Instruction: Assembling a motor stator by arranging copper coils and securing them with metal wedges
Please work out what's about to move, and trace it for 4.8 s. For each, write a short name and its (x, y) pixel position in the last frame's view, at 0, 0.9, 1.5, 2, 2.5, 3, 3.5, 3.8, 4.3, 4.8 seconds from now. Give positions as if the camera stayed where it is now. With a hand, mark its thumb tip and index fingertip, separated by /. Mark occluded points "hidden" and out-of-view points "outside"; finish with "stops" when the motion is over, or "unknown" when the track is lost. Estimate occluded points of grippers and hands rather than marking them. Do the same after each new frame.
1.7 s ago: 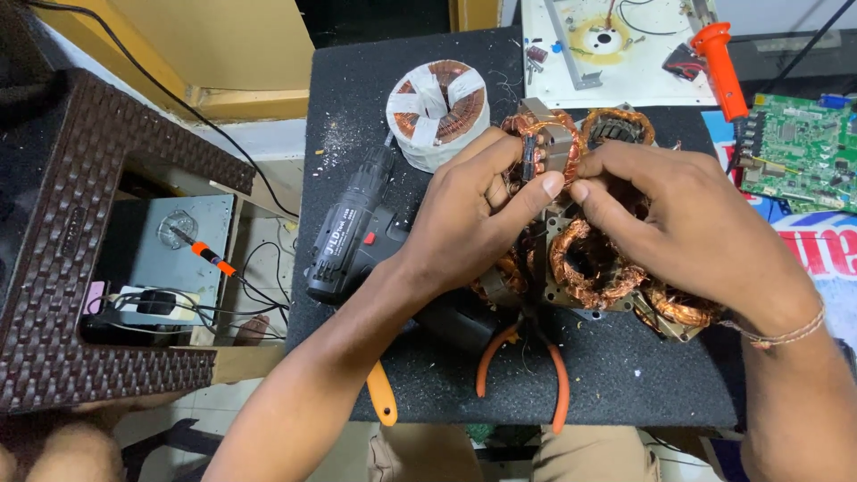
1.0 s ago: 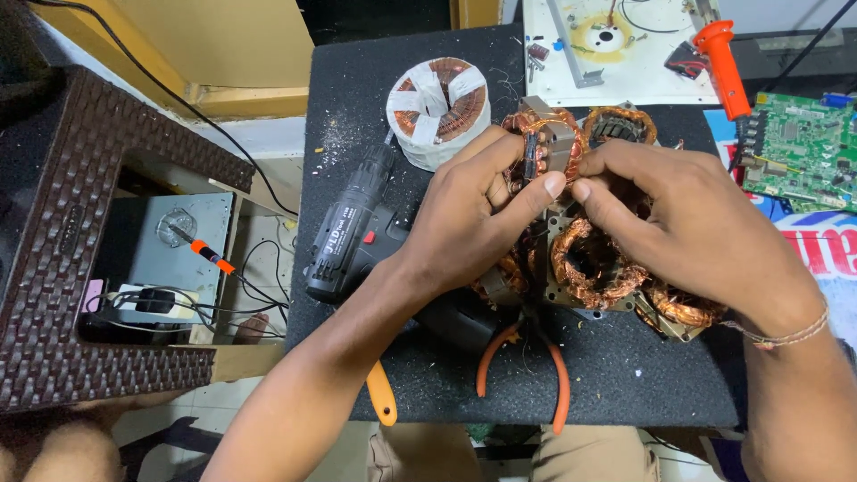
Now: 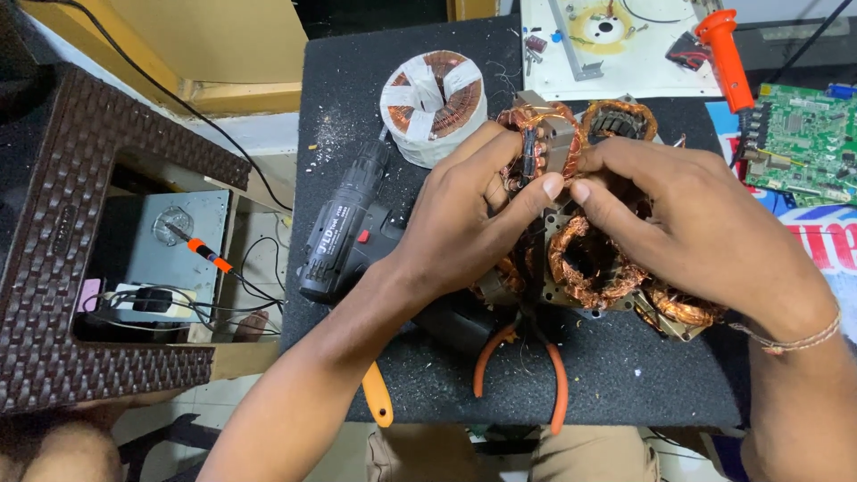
right hand: (575, 191)/(571, 192) (574, 191)/(587, 204) (581, 185)/(590, 205) (580, 188)/(591, 205) (578, 186)/(584, 202) (578, 186)/(590, 204) (579, 189)/(590, 204) (578, 188)/(584, 200) (577, 193)/(576, 191) (580, 194)/(568, 187)

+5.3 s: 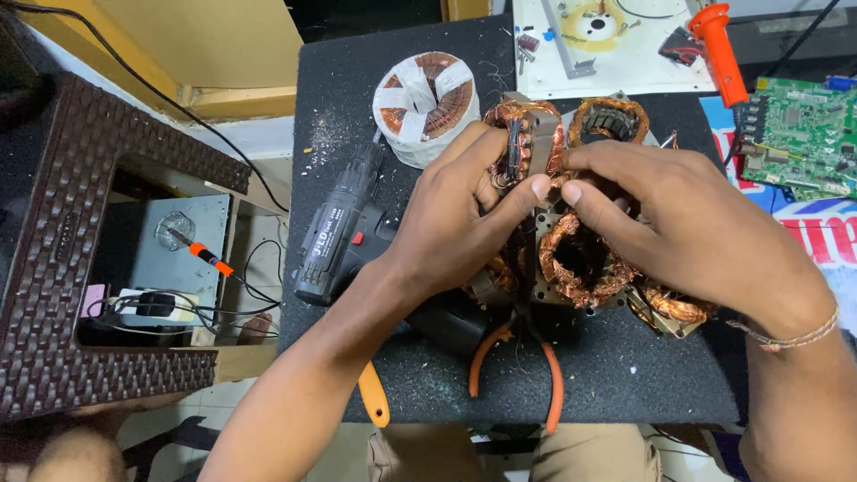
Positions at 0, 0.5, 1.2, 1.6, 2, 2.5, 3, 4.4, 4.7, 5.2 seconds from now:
left hand: (539, 178)/(534, 161) (540, 179)/(538, 158) (542, 180)/(524, 177) (538, 174)/(526, 173) (534, 173)/(517, 182) (539, 181)/(523, 181) (540, 188)/(525, 181) (541, 181)/(521, 183) stops
right hand: (569, 197)/(559, 187) (568, 195)/(555, 181) (570, 195)/(554, 182) (567, 192)/(556, 190) (558, 187)/(555, 192) (557, 179)/(557, 190) (556, 178)/(563, 191) (560, 180)/(570, 195) (562, 175)/(580, 199) (564, 182)/(580, 203)

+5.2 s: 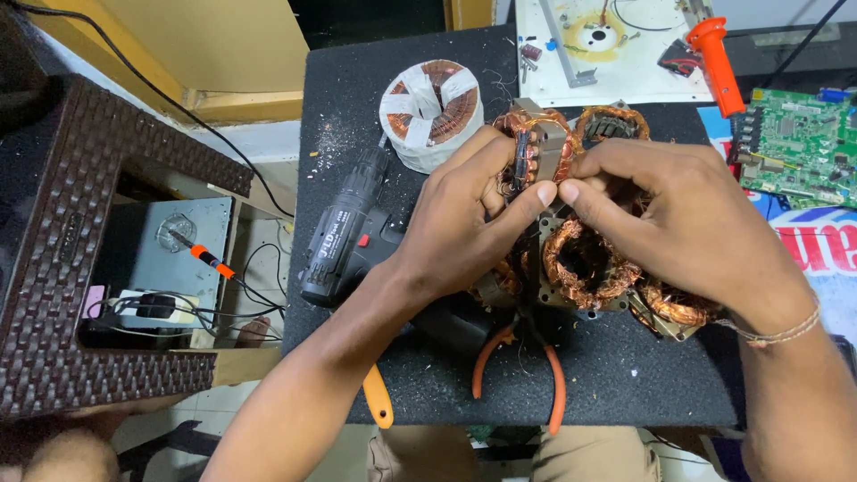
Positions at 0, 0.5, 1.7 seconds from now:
left hand: (544, 185)/(523, 188) (550, 185)/(534, 182) (550, 184)/(541, 169)

